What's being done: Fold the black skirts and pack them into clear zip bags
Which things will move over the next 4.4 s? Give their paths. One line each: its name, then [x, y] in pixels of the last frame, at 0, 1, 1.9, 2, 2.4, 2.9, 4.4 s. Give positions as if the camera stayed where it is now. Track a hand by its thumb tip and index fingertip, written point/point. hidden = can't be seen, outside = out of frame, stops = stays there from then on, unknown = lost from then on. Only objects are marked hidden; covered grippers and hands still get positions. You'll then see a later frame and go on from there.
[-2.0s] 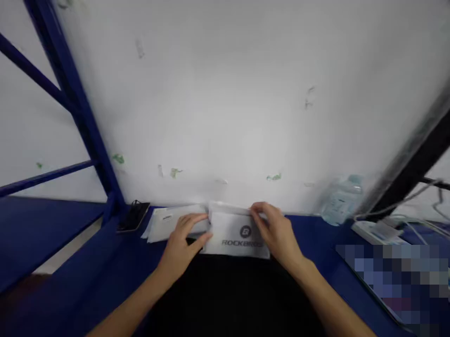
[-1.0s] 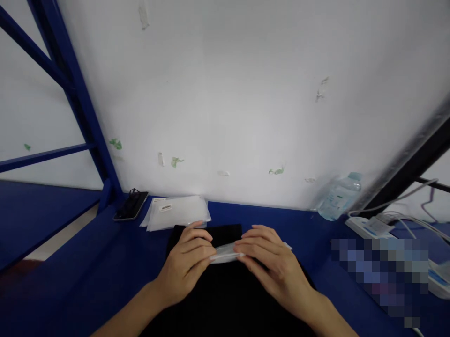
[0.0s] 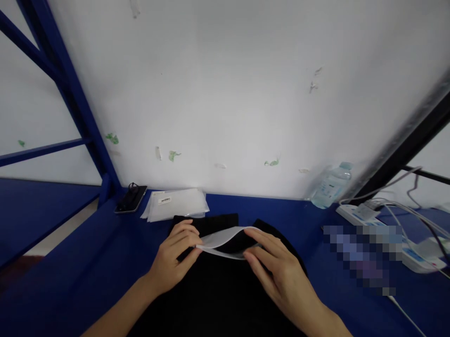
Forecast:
clear zip bag with logo and barcode: [226, 242] hidden [180, 203] stops
right hand: [248, 253]/[242, 252] [223, 306]/[208, 291] [267, 239]/[261, 240] [271, 239]/[267, 237] [259, 248]/[257, 242] [245, 248]/[243, 240] [278, 265]/[269, 261]

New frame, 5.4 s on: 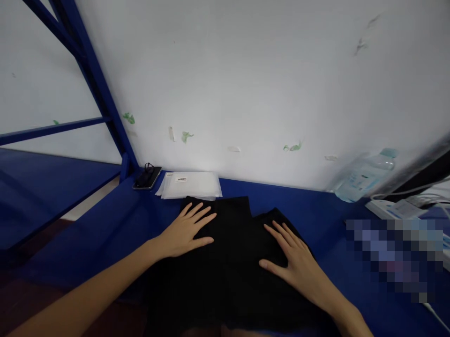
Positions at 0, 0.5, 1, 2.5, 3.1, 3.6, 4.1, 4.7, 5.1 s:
left hand: [212, 240]/[217, 213] [213, 235]/[217, 211] [208, 225]/[213, 212] [195, 214]/[201, 205] [189, 208]/[192, 198] [178, 200]/[171, 204] [182, 202]/[175, 210] [183, 204]/[176, 213] [185, 204]/[176, 214]
right hand: [262, 258]/[265, 224] [260, 250]/[263, 222] [265, 243]/[263, 221] [265, 243]/[264, 222] [278, 241]/[273, 225] [318, 232]/[324, 248] [349, 250]/[327, 272] [345, 248]/[306, 241] [331, 243]/[301, 234]

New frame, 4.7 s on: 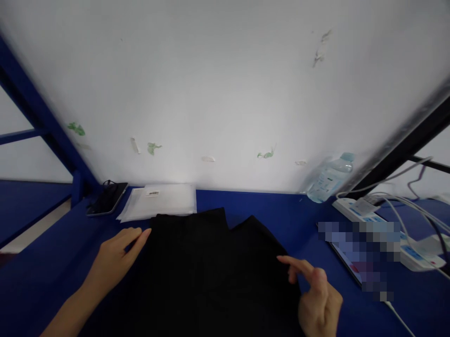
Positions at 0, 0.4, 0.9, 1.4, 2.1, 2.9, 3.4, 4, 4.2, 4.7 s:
left hand: [147, 235]/[139, 246] [148, 235]/[139, 248] [149, 236]/[140, 248] [150, 235]/[141, 248] [156, 242]/[144, 254] stops
right hand: [317, 270]/[281, 261] [304, 265]/[276, 254] [286, 263]/[264, 259] [288, 262]/[267, 256] [262, 261]/[258, 245] stops

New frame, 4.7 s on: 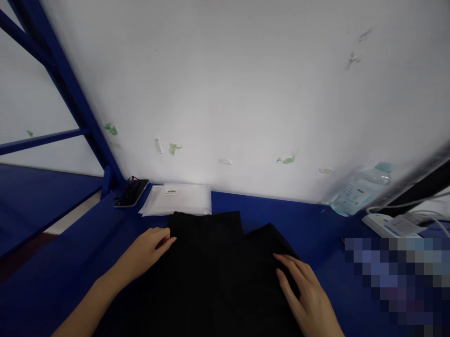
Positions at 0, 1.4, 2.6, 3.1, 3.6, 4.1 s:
black skirt: [228, 271] [228, 271] [228, 271] [208, 271] [209, 282] [219, 283]
left hand: [174, 238]/[162, 248] [174, 238]/[162, 249] [167, 224]/[161, 228] [173, 218]/[177, 216] [154, 281]/[158, 281] [156, 279]/[160, 277]
right hand: [279, 271]/[274, 254] [280, 272]/[274, 254] [286, 265]/[280, 252] [238, 218]/[235, 214] [258, 270]/[249, 269] [276, 237]/[272, 235]

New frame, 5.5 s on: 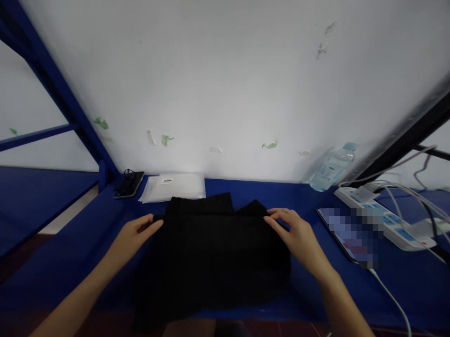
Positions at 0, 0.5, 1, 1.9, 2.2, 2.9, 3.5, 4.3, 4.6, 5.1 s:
clear zip bag with logo and barcode: [177, 186] [177, 186] [177, 186] [177, 186] [177, 186] [177, 186] [177, 186] [178, 186] [177, 186] [193, 210]
black skirt: [214, 248] [219, 247] [226, 244] [197, 244] [205, 247] [211, 239] [202, 245] [212, 243] [211, 244] [229, 236]
left hand: [163, 223]/[152, 236] [168, 225]/[169, 220] [173, 224]/[172, 221] [170, 224]/[171, 224] [167, 226]/[171, 225] [190, 229]/[191, 232] [177, 223]/[183, 221] [169, 194]/[170, 192] [170, 190]/[171, 187] [183, 230]/[188, 232]
right hand: [267, 219]/[268, 224] [271, 229]/[273, 223] [284, 225]/[288, 230] [216, 232]/[215, 229] [243, 232]/[250, 236] [226, 225]/[233, 221] [206, 254]/[210, 243] [214, 250]/[226, 245] [211, 249]/[226, 243] [231, 237]/[238, 236]

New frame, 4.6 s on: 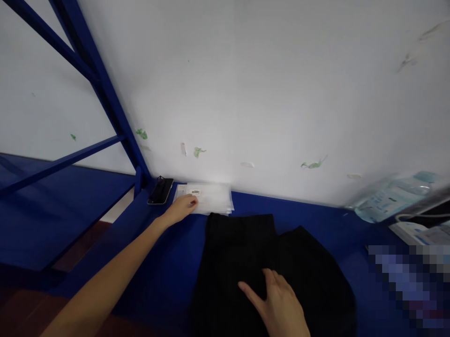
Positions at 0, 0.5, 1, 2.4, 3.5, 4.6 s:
clear zip bag with logo and barcode: [206, 198] [226, 232] [220, 230] [223, 240] [205, 253] [226, 261]
black skirt: [243, 271] [266, 271] [252, 262] [237, 252] [210, 256] [229, 254]
left hand: [200, 203]/[200, 200] [216, 254]/[222, 257] [224, 259]/[227, 261] [233, 268]/[238, 276] [240, 263]/[245, 260] [189, 273]/[188, 270]
right hand: [245, 281]/[258, 271] [271, 276]/[276, 273] [270, 260]/[261, 252] [250, 245]/[246, 254] [248, 258]/[237, 252] [274, 254]/[266, 248]

